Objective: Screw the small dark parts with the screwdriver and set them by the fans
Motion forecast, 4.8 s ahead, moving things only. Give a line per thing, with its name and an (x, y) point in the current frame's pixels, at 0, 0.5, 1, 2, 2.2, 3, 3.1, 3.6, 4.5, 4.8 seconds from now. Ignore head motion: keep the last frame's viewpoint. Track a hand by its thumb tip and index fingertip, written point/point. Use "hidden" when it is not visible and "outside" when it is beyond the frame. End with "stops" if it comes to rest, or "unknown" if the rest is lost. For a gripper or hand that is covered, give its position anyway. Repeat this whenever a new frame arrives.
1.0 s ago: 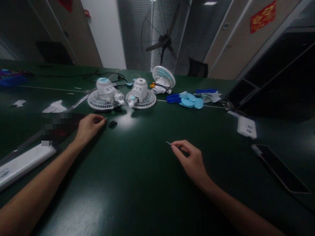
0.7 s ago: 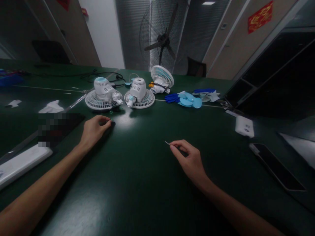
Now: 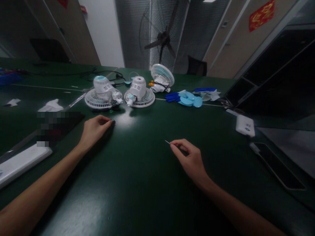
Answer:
small dark-handled screwdriver: (178, 147) (176, 147) (176, 148) (165, 163) (165, 163) (171, 158) (177, 153) stops
small black plastic housing: (113, 123) (112, 123) (114, 122) (149, 158) (150, 159) (148, 162) (152, 166) (147, 154) (116, 128) (116, 128)
tiny green circuit board: hidden hidden hidden (150, 157) (151, 159) (153, 173) (153, 173) hidden hidden hidden
left hand: (113, 122)/(110, 122) (112, 121)/(110, 122) (116, 125)/(116, 125) (146, 161)/(152, 155) (148, 162)/(153, 156) (147, 167)/(158, 153) (147, 174)/(159, 161) (141, 159)/(150, 153) (113, 122)/(114, 122) (112, 123)/(113, 121)
right hand: (173, 146)/(170, 145) (172, 146)/(169, 146) (172, 147)/(169, 146) (162, 163)/(157, 161) (162, 164)/(157, 162) (167, 158)/(162, 154) (173, 152)/(168, 148) (174, 149)/(170, 146) stops

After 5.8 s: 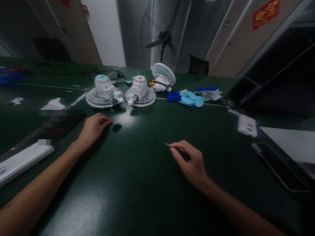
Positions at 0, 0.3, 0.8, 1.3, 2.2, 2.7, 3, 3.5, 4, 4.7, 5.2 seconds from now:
small dark-handled screwdriver: (177, 151) (177, 151) (177, 150) (178, 151) (177, 151) (177, 151) (177, 151) (177, 151) (173, 154) (165, 166) (165, 165)
small black plastic housing: (117, 127) (117, 127) (117, 127) (118, 126) (115, 122) (115, 118) (115, 117) (117, 120) (140, 144) (147, 160) (147, 161)
tiny green circuit board: hidden hidden (116, 122) hidden hidden hidden hidden (118, 119) (140, 143) (148, 160) (148, 161)
left hand: (112, 122)/(111, 122) (113, 122)/(112, 121) (116, 122)/(115, 119) (118, 124)/(118, 122) (115, 120)/(116, 120) (114, 119)/(117, 117) (115, 119)/(116, 116) (117, 122)/(118, 120) (138, 147)/(139, 148) (147, 165)/(149, 160) (147, 166)/(148, 161)
right hand: (174, 149)/(169, 147) (174, 149)/(169, 147) (173, 149)/(169, 147) (174, 149)/(169, 147) (173, 149)/(169, 147) (173, 149)/(168, 147) (173, 149)/(169, 147) (173, 150)/(168, 147) (168, 154)/(164, 152) (162, 166)/(158, 164) (163, 166)/(158, 163)

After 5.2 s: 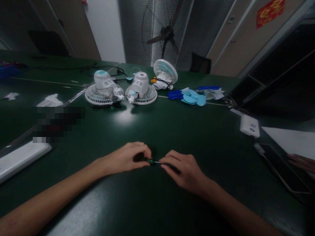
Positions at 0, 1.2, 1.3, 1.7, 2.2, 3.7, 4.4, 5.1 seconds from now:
small dark-handled screwdriver: (167, 165) (165, 164) (166, 165) (166, 166) (165, 165) (164, 169) (164, 163) (168, 158)
left hand: (149, 166)/(150, 161) (150, 166)/(151, 162) (150, 167)/(151, 162) (149, 166)/(151, 162) (149, 165)/(151, 161) (149, 166)/(152, 161) (149, 166)/(157, 153) (149, 167)/(155, 158)
right hand: (165, 166)/(160, 163) (163, 167)/(158, 161) (164, 167)/(159, 162) (165, 167)/(159, 163) (163, 166)/(158, 161) (164, 170)/(154, 162) (165, 165)/(158, 159) (167, 159)/(161, 153)

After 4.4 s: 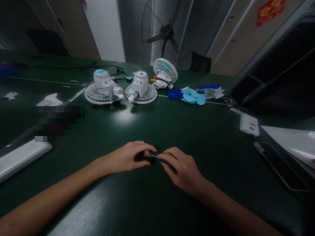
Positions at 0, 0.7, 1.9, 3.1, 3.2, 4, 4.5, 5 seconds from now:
small dark-handled screwdriver: (164, 162) (168, 157) stops
small black plastic housing: (151, 160) (151, 160) (111, 117) (112, 118) (112, 118) (112, 116) (111, 115) (112, 120)
left hand: (150, 165)/(157, 152) (149, 166)/(155, 157) (109, 118)/(107, 120) (111, 118)/(111, 116) (111, 119)/(112, 117) (112, 117)/(115, 115) (112, 117)/(114, 115) (113, 118)/(111, 115)
right hand: (165, 164)/(158, 158) (167, 158)/(161, 152) stops

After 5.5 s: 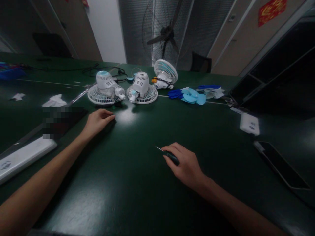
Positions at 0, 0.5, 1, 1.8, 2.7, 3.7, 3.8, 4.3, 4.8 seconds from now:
small dark-handled screwdriver: (168, 155) (168, 155) (168, 155) (168, 155) (168, 155) (167, 160) stops
small black plastic housing: (113, 119) (113, 120) (114, 121) (114, 121) (120, 119) (149, 151) stops
left hand: (115, 117)/(113, 115) (115, 118)/(114, 116) (116, 118)/(114, 116) (116, 120)/(114, 117) (120, 121)/(122, 117) (147, 155)/(156, 143) (147, 155)/(156, 143) (147, 156)/(156, 144) (147, 156)/(155, 148)
right hand: (167, 157)/(162, 151) (167, 157)/(161, 151) (167, 157)/(162, 151) (167, 157)/(161, 151) (167, 157)/(161, 151) (166, 161)/(159, 156) (166, 161)/(158, 155) stops

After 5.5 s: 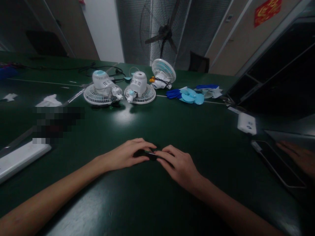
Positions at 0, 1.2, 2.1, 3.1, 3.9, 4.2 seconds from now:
small dark-handled screwdriver: (161, 159) (168, 152) (174, 149) stops
small black plastic housing: (151, 156) (153, 154) (109, 116) stops
left hand: (149, 160)/(158, 148) (148, 160)/(153, 158) (111, 119)/(110, 115) (99, 114)/(100, 112) (106, 115)/(107, 113) (107, 115)/(108, 113)
right hand: (161, 159)/(155, 153) (166, 152)/(161, 150) (170, 149)/(166, 149) stops

